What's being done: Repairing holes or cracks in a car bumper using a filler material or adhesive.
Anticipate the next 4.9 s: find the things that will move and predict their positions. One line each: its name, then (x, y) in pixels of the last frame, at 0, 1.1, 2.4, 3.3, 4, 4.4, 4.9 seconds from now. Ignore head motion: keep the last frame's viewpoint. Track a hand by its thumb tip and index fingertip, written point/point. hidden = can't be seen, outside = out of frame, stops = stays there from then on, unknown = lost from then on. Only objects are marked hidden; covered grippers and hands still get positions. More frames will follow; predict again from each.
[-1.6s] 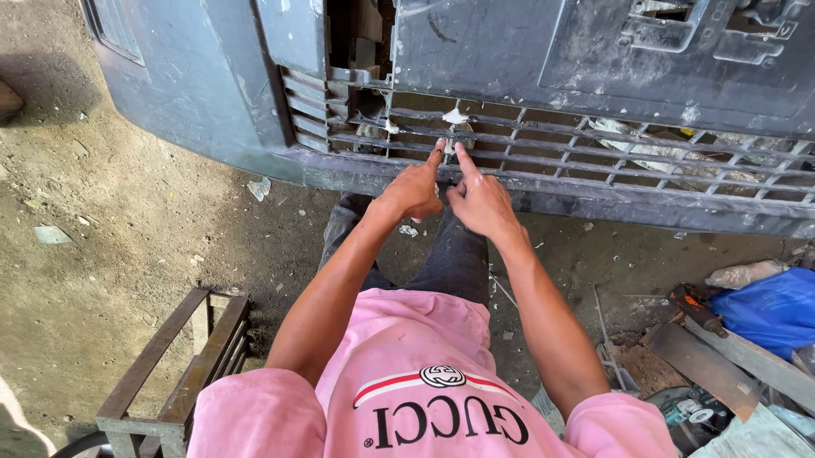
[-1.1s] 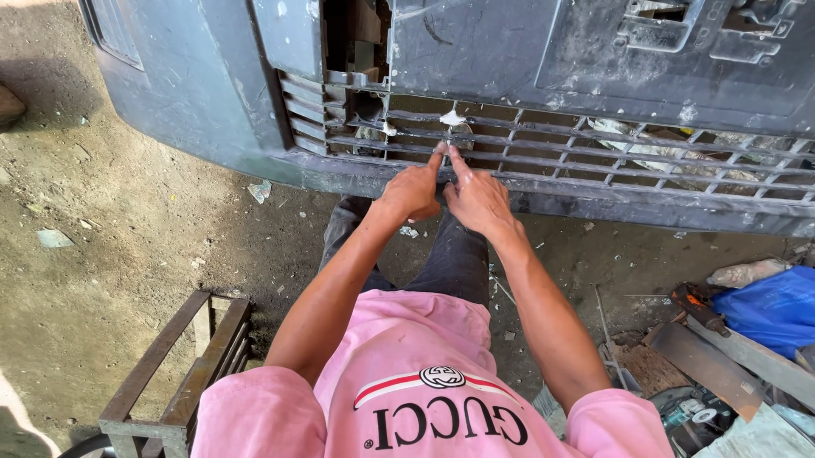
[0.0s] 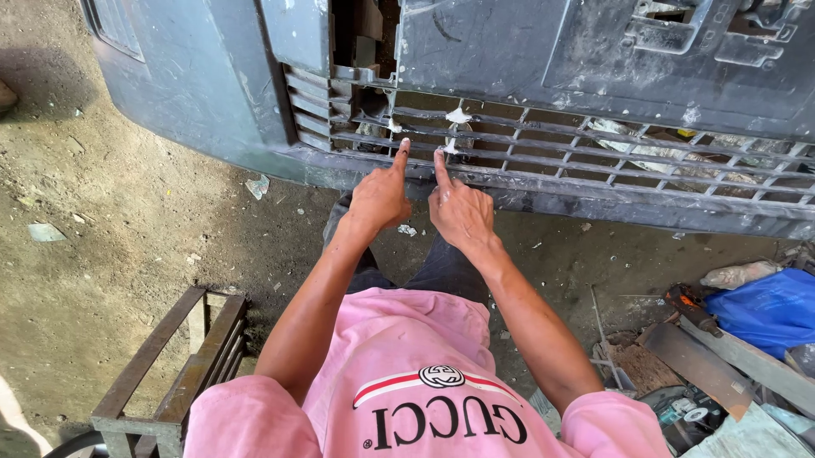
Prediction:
lump of white filler putty: hidden hidden (423, 219) (369, 175) (401, 216) (377, 220) (382, 212)
left hand: (397, 201)/(398, 138) (409, 202)/(415, 139) (428, 211)/(436, 194) (385, 179)/(381, 158) (400, 205)/(406, 201) (383, 204)/(391, 198) (387, 207)/(400, 197)
right hand: (439, 195)/(442, 150) (455, 191)/(457, 153) (432, 234)/(437, 194) (443, 138)/(468, 119) (392, 232)/(396, 203) (362, 243)/(361, 208) (381, 228)/(380, 203)

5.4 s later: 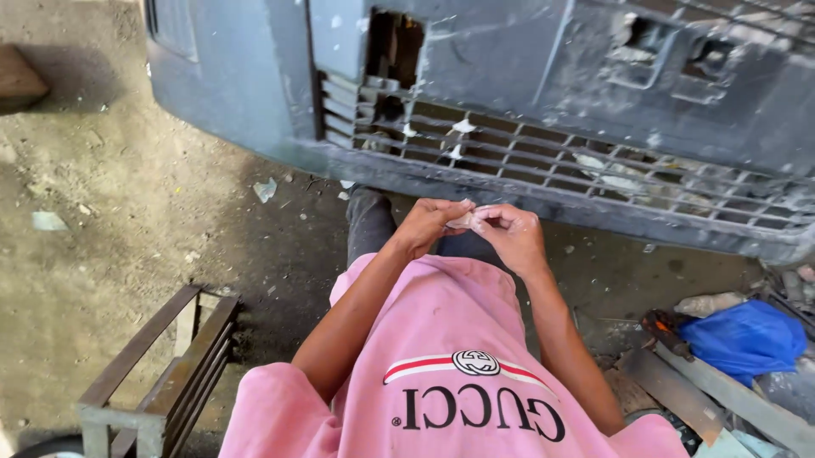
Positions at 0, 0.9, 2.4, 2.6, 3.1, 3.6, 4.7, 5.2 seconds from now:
lump of white filler putty: (462, 220) (490, 217) (490, 191) (481, 180) (493, 162) hidden hidden hidden
small dab of white filler putty: hidden hidden (527, 196) (528, 182) (519, 135) stops
left hand: (465, 205)/(474, 209) (494, 197)/(500, 213) (516, 188)/(508, 195) (504, 183)/(501, 177) (505, 167)/(503, 130) (505, 168)/(503, 129) (500, 170)/(503, 129) (497, 177)/(504, 130)
right hand: (480, 219)/(480, 212) (501, 219)/(503, 199) (529, 198)/(529, 191) (530, 187)/(524, 178) (516, 141)/(521, 134) (525, 147)/(522, 134) (532, 136)/(530, 128) (527, 161)/(523, 133)

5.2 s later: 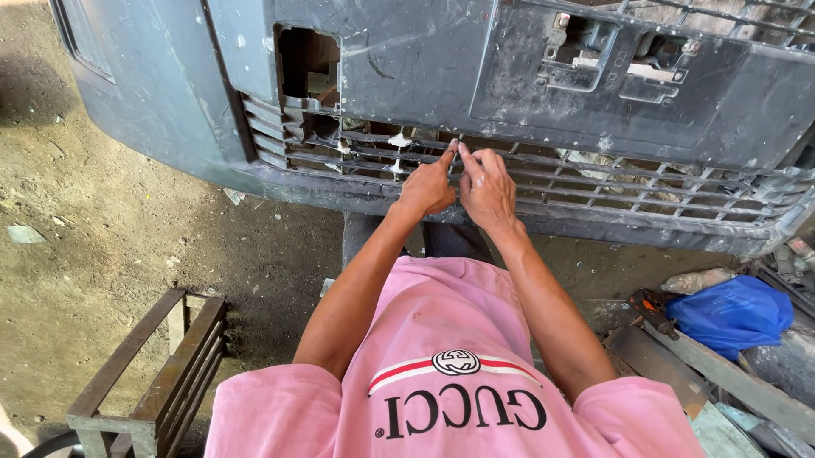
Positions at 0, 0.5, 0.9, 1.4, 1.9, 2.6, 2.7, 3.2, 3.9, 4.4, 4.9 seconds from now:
left hand: (445, 190)/(451, 139) (452, 188)/(453, 138) (460, 172)/(460, 157) (449, 171)/(457, 141) (443, 179)/(448, 137) stops
right hand: (471, 174)/(464, 146) (474, 172)/(471, 137) (474, 179)/(474, 147) (468, 186)/(470, 140) (464, 185)/(471, 137) (453, 199)/(461, 142) (451, 200)/(461, 142) (449, 200)/(463, 139) (463, 206)/(462, 144) (463, 203)/(460, 144) (463, 199)/(462, 141)

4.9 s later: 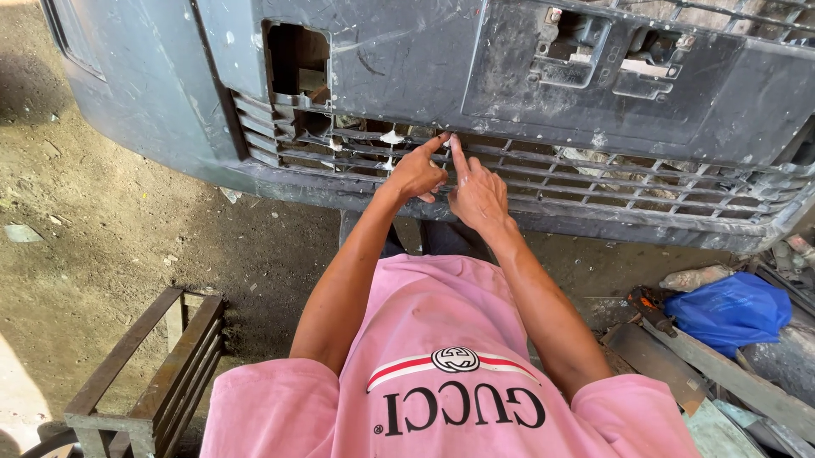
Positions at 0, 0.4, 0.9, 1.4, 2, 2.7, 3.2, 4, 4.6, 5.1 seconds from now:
right hand: (459, 195)/(458, 137) (459, 194)/(463, 133) (445, 191)/(459, 134) (444, 194)/(456, 133) (443, 201)/(461, 134) (452, 200)/(458, 141) (457, 191)/(474, 132) (460, 190)/(461, 132) (452, 194)/(451, 157) (447, 194)/(449, 176)

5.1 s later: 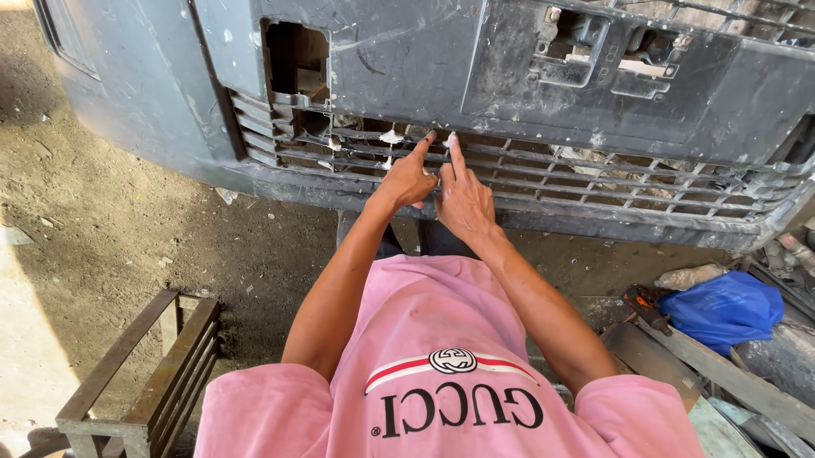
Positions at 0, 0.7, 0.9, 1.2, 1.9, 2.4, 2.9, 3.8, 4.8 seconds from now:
left hand: (429, 177)/(428, 130) (433, 179)/(437, 129) (434, 179)/(438, 127) (441, 189)/(444, 130) (437, 186)/(440, 131) (449, 177)/(434, 128) (444, 174)/(437, 129) (429, 184)/(440, 134) (418, 178)/(427, 128)
right hand: (445, 196)/(448, 178) (449, 198)/(451, 180) (451, 199)/(452, 185) (451, 200)/(454, 185) (444, 200)/(450, 184) (446, 199)/(451, 184) (441, 193)/(451, 175) (434, 199)/(442, 187) (427, 197)/(431, 182)

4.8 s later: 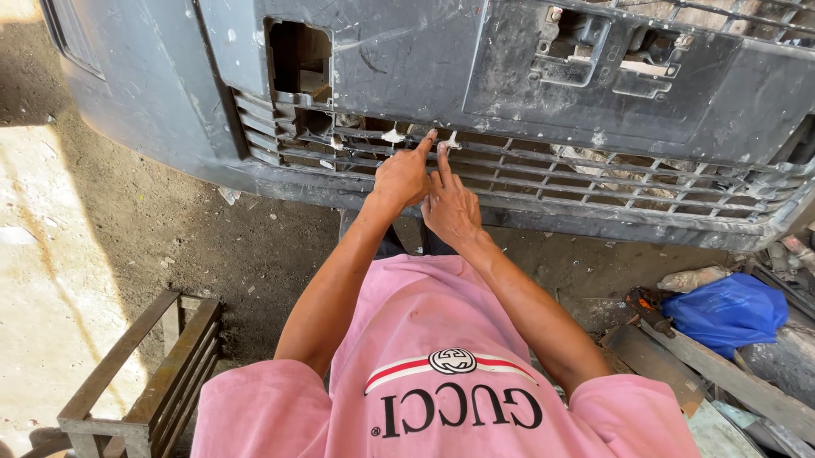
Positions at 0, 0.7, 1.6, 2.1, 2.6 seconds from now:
left hand: (422, 179)/(430, 129) (439, 195)/(448, 133) (416, 183)/(422, 126) (428, 190)/(440, 131) (440, 191)/(440, 133)
right hand: (431, 197)/(434, 182) (447, 200)/(455, 182) (443, 201)/(443, 186) (451, 203)/(452, 190) (446, 198)/(453, 183)

